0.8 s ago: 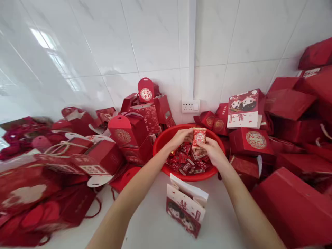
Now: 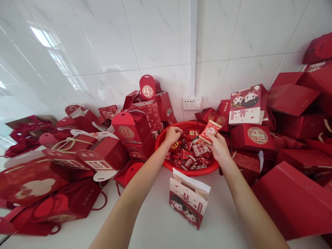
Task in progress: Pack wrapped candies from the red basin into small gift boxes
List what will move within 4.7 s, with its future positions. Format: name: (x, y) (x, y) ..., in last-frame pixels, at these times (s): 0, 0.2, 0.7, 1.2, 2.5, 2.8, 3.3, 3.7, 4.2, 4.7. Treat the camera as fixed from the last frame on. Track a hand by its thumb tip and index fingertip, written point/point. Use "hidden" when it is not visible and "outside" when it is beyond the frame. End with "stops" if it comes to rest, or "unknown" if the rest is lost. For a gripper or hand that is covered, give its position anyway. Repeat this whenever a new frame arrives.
bunch of wrapped candies with large orange-red packet: (210, 131) (210, 132) (205, 137) (209, 134) (208, 134) (208, 134) (210, 133) stops
left hand: (180, 135)/(184, 132) (184, 145)/(188, 141) (186, 128)/(189, 126) (190, 134)/(199, 133) (190, 157)/(191, 154) (189, 161)/(190, 156) (185, 143)/(188, 136) (193, 165)/(196, 160) (190, 152)/(195, 151) (199, 138)/(196, 132)
right hand: (203, 131)/(206, 132) (202, 133)/(206, 133) (200, 136)/(200, 135) (200, 135)/(204, 132) (200, 136)/(203, 133) (200, 136)/(202, 133) (202, 135)/(204, 133) stops

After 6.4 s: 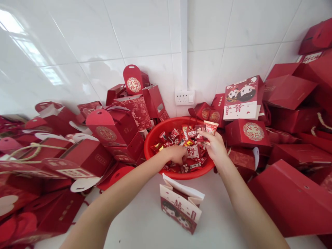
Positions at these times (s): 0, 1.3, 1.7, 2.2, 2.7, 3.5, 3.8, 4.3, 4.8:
bunch of wrapped candies with large orange-red packet: (207, 131) (211, 130) (211, 130) (211, 130) (207, 129) (206, 130) (208, 129) (207, 126) (216, 125)
left hand: (179, 164)/(183, 164) (186, 146)/(188, 140) (188, 134)/(190, 129) (189, 136)/(190, 128) (189, 137)/(188, 123) (189, 141)/(188, 135) (192, 139)/(193, 133) (185, 139)/(184, 127) (172, 190)/(175, 190)
right hand: (198, 131)/(201, 130) (203, 130)/(205, 128) (204, 129)/(208, 129) (201, 129)/(205, 128) (199, 131)/(203, 129) (198, 131)/(203, 130) (199, 130)/(204, 129) (196, 129)/(201, 125) (203, 130)/(208, 121)

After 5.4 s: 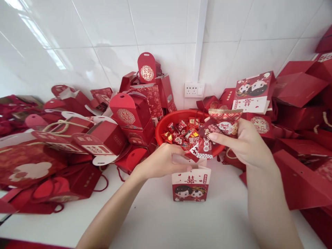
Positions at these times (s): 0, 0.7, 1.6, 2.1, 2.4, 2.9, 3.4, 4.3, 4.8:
red and white gift box with cartoon couple: (190, 181) (190, 185) (192, 188) (191, 189) (190, 189) (189, 188) (188, 189) (187, 162) (184, 159)
bunch of wrapped candies with large orange-red packet: (219, 127) (203, 158) (200, 159) (192, 156) (190, 174) hidden hidden hidden hidden
left hand: (192, 168)/(187, 165) (192, 193)/(196, 165) (196, 206)/(199, 170) unknown
right hand: (208, 133)/(208, 118) (200, 162)/(187, 154) (191, 175)/(186, 163) (194, 158)/(189, 156) (195, 175)/(188, 178) (197, 181)/(192, 183) (192, 200)/(188, 196) (201, 149)/(192, 129) (197, 139)/(192, 143)

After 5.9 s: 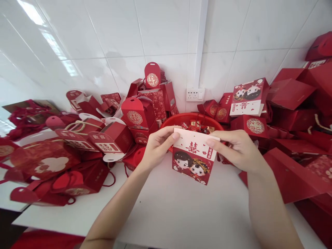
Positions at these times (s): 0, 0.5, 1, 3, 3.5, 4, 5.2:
red and white gift box with cartoon couple: (194, 156) (152, 190) (110, 177) (102, 169) stops
plain red gift box with white lining: (294, 175) (294, 175) (294, 175) (272, 175) (245, 167) (195, 174) (191, 180)
left hand: (179, 134)/(182, 131) (137, 165)/(139, 164) (92, 162)/(91, 163) outside (240, 167)/(248, 168) (194, 166)/(203, 163) (208, 148)/(211, 139)
right hand: (206, 141)/(215, 154) (211, 167)/(202, 159) (248, 144)/(240, 138) unknown

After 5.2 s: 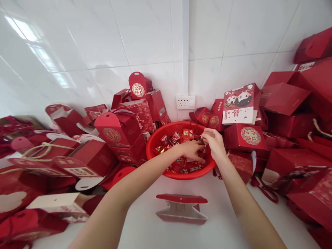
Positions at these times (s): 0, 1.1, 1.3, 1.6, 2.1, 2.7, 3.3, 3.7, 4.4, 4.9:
bunch of small red and white wrapped candies: hidden hidden hidden hidden (197, 138) (193, 136) (206, 132) (209, 136) stops
left hand: (202, 163)/(205, 151) (196, 164)/(197, 153) (190, 166)/(197, 153) (190, 159)/(194, 152) (194, 140)/(197, 136) (194, 132)/(196, 132) (196, 136)/(202, 135) (190, 153)/(193, 153) (189, 155)/(195, 149) (188, 153)/(192, 150)
right hand: (202, 134)/(204, 130) (200, 135)/(202, 132) (200, 135)/(202, 132) (200, 136)/(202, 132) (195, 141)/(196, 136) (194, 135)/(197, 134) (209, 131)/(211, 134) (208, 129)/(211, 131) stops

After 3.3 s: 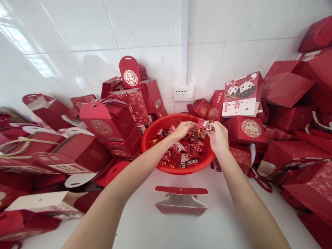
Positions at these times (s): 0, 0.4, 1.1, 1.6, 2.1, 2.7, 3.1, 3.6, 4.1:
bunch of small red and white wrapped candies: (204, 125) (209, 129) (209, 130) (210, 130) (208, 129) stops
left hand: (194, 129)/(200, 128) (188, 146)/(190, 146) (186, 148)/(193, 142) (185, 146)/(190, 143) (193, 133)/(192, 128) (192, 127)/(192, 125) (186, 139)/(182, 142) (184, 143)/(184, 140) (189, 147)/(190, 145)

